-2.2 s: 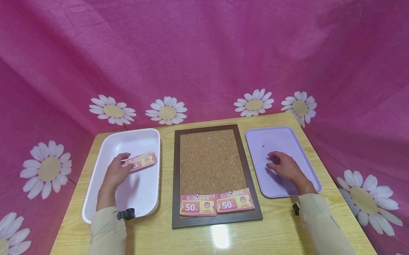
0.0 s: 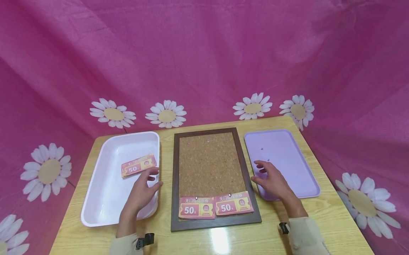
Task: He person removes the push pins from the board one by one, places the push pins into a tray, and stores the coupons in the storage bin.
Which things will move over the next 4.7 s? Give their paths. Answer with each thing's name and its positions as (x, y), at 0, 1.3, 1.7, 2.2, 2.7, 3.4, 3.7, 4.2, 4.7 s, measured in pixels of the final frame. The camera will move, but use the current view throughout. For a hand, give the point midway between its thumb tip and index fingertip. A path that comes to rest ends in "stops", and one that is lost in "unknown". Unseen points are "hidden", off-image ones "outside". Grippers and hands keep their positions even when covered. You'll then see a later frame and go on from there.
left hand: (165, 173) (180, 185) (184, 188) (187, 192) (188, 195) (190, 199) stops
right hand: (254, 168) (234, 175) (227, 178) (218, 183) (208, 189) (201, 194) stops

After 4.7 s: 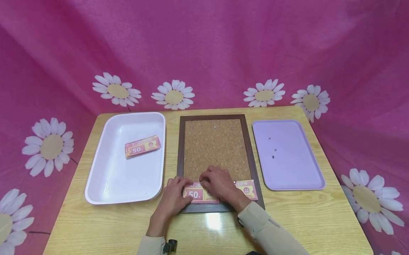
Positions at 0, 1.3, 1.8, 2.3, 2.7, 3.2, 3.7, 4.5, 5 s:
pink and yellow coupon: (201, 193) (201, 193) (201, 193) (201, 191) (201, 191) (199, 186) (198, 182) (192, 172) (185, 166)
small metal push pin: hidden hidden (202, 182) (206, 180) (210, 178) (220, 171) (228, 168) (242, 162) (251, 160)
left hand: (196, 187) (195, 187) (195, 187) (194, 185) (194, 186) (193, 181) (191, 177) (184, 168) (178, 163)
right hand: (204, 179) (205, 181) (205, 181) (209, 179) (213, 177) (223, 171) (230, 168) (243, 162) (252, 159)

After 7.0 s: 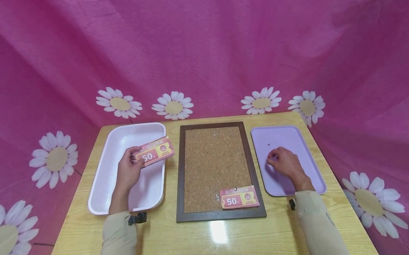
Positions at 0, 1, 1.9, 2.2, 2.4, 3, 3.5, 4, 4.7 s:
pink and yellow coupon: (154, 152) (145, 145) (142, 149) (143, 152) (143, 154) stops
small metal push pin: (268, 159) (268, 154) (272, 151) (272, 151) (272, 152) (272, 155) (272, 152) hidden hidden
left hand: (147, 152) (138, 146) (136, 148) (138, 151) (138, 153) (139, 157) (139, 152) (142, 148) (149, 151)
right hand: (270, 158) (270, 152) (273, 148) (273, 149) (273, 150) (272, 151) (273, 151) (272, 148) (269, 148)

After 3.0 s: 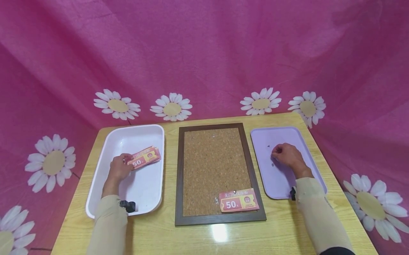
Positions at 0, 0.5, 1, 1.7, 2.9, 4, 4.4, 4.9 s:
left hand: (138, 159) (137, 154) (140, 150) (147, 154) (161, 159) (180, 167) (184, 169) (189, 173)
right hand: (272, 153) (273, 152) (272, 149) (269, 150) (262, 155) (257, 164) (255, 167) (251, 171)

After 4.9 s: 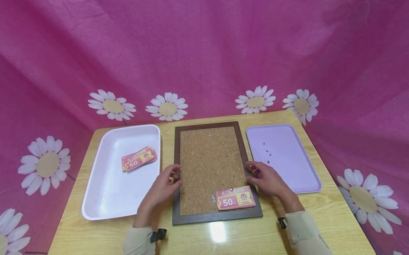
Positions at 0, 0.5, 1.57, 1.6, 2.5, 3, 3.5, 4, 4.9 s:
left hand: (186, 172) (191, 176) (213, 191) (214, 191) (224, 197) stops
right hand: (247, 169) (242, 174) (234, 185) stops

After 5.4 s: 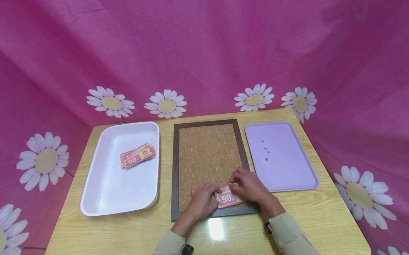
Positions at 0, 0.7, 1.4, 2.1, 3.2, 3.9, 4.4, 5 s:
pink and yellow coupon: (233, 195) (231, 193) (219, 183) (203, 170) (173, 156) (159, 150) (152, 148) (144, 145)
small metal push pin: (229, 184) (232, 182) (237, 175) (240, 171) (248, 167) (257, 162) (260, 161) (263, 156)
left hand: (222, 194) (219, 190) (209, 181) (192, 169) (163, 158) (149, 155) (143, 152) (136, 148)
right hand: (231, 183) (234, 180) (239, 174) (242, 170) (249, 166) (258, 160) (261, 158) (264, 154)

